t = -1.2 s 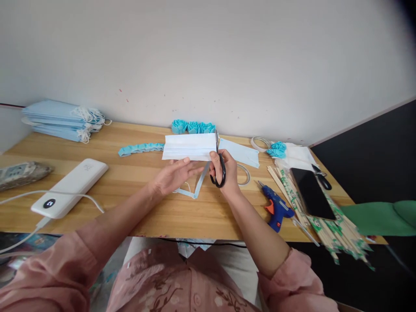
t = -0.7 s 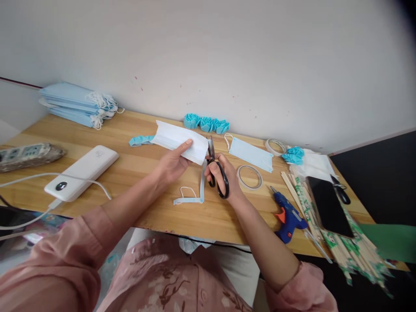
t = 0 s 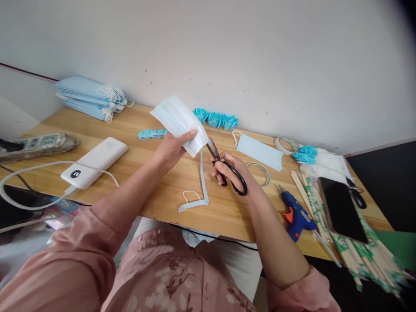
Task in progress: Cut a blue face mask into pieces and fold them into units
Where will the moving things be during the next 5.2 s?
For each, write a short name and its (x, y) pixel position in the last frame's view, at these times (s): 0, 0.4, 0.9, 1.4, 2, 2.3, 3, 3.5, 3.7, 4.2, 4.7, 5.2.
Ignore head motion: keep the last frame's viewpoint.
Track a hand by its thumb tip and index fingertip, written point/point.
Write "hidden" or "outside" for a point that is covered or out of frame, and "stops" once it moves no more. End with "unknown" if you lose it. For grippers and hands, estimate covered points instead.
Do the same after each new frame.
blue face mask with trimmed ends: (180, 124) (186, 125) (185, 122) (186, 124) (186, 125) (186, 125) (186, 127) (185, 126) (187, 128) (193, 135) stops
left hand: (198, 131)/(193, 121) (202, 138)/(199, 130) (204, 139)/(198, 129) (204, 139)/(198, 128) (204, 138)/(198, 128) (203, 138)/(199, 129) (203, 137)/(198, 130) (204, 138)/(198, 131) (205, 141)/(201, 135) (211, 149)/(207, 142) (209, 143)/(205, 138) (209, 144)/(204, 137)

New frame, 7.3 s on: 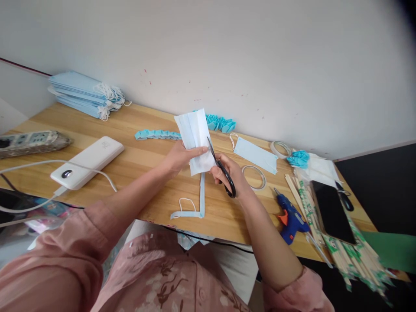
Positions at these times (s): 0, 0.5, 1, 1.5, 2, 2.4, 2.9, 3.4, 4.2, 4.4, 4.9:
blue face mask with trimmed ends: (196, 140) (198, 143) (199, 143) (199, 144) (199, 145) (197, 143) (197, 144) (196, 146) (197, 146) (196, 147) (201, 158)
left hand: (210, 148)/(205, 144) (211, 150)/(206, 147) (211, 149)/(206, 149) (209, 147)/(207, 149) (207, 144)/(206, 147) (208, 145)/(204, 144) (207, 145)/(203, 145) (207, 144)/(204, 144) (203, 137)/(200, 138) (204, 137)/(199, 137) (211, 147)/(206, 145)

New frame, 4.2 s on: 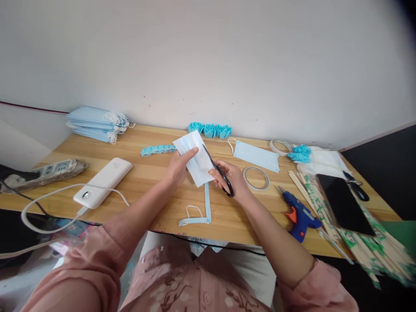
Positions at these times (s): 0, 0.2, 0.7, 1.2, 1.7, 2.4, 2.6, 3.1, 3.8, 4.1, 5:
blue face mask with trimmed ends: (196, 157) (195, 158) (201, 167) (192, 162) (200, 168) (202, 167) (202, 168) (202, 168) (203, 169) (202, 167) (204, 177)
left hand: (200, 149)/(198, 149) (201, 149)/(197, 149) (208, 157)/(204, 155) (199, 148)/(194, 151) (208, 157)/(204, 160) (208, 158)/(205, 159) (208, 157)/(205, 158) (208, 157)/(205, 157) (208, 158)/(205, 158) (202, 151)/(200, 154) (209, 159)/(202, 161)
right hand: (207, 171)/(208, 170) (208, 171)/(209, 170) (213, 171)/(214, 173) stops

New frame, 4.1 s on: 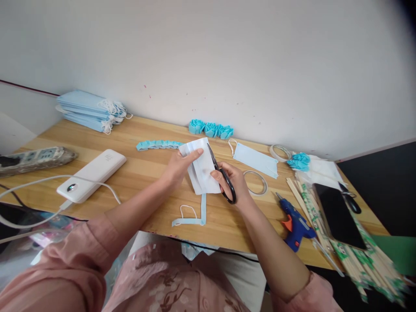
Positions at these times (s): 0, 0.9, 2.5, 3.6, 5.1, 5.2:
blue face mask with trimmed ends: (202, 166) (203, 177) (202, 177) (193, 176) stops
black-handled scissors: (221, 175) (219, 177) (220, 177) hidden (353, 235) (348, 228)
L-shaped mask edge strip with ear loop: (203, 216) (203, 216) (203, 216) (203, 216) hidden (209, 159)
left hand: (203, 150)/(200, 153) (210, 158)/(202, 160) (208, 157)/(201, 160) (245, 165)/(243, 168) unknown
right hand: (208, 172)/(213, 175) (211, 173)/(212, 175) (206, 173)/(212, 178) (392, 181)/(273, 196) (316, 192)/(288, 186) (314, 189)/(289, 185)

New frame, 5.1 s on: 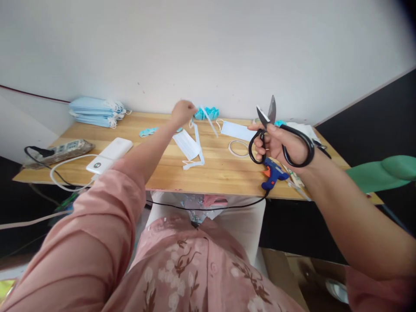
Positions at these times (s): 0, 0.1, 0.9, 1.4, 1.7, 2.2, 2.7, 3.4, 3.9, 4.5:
blue face mask with trimmed ends: (187, 144) (187, 144) (187, 144) (187, 144) (187, 144) (164, 147) (177, 151) (174, 157) stops
black-handled scissors: (276, 137) (277, 137) (222, 146) (218, 137) (218, 141) (221, 136) stops
L-shaped mask edge strip with ear loop: hidden (200, 132) (204, 196) hidden hidden hidden hidden hidden hidden hidden
right hand: (263, 124)/(251, 130) (264, 125)/(253, 130) (208, 151)/(209, 142) (214, 141)/(215, 135) (220, 144)/(220, 139) (179, 149)/(176, 149) (192, 129)/(185, 128) (185, 128)/(178, 128) stops

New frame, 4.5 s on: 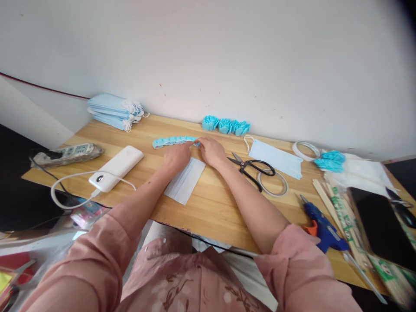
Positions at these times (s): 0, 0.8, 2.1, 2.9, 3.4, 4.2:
blue face mask with trimmed ends: (185, 180) (185, 180) (185, 180) (185, 180) (194, 174) (203, 156)
left hand: (186, 148)/(191, 143) (187, 148)/(192, 147) (187, 150)/(192, 148) (182, 147)/(187, 145) (200, 146)/(204, 142) (205, 149)/(202, 149)
right hand: (204, 145)/(194, 143) (203, 145)/(194, 143) (203, 143)/(199, 128) (201, 152)/(200, 151) (208, 155)/(211, 156) (209, 158)/(211, 162)

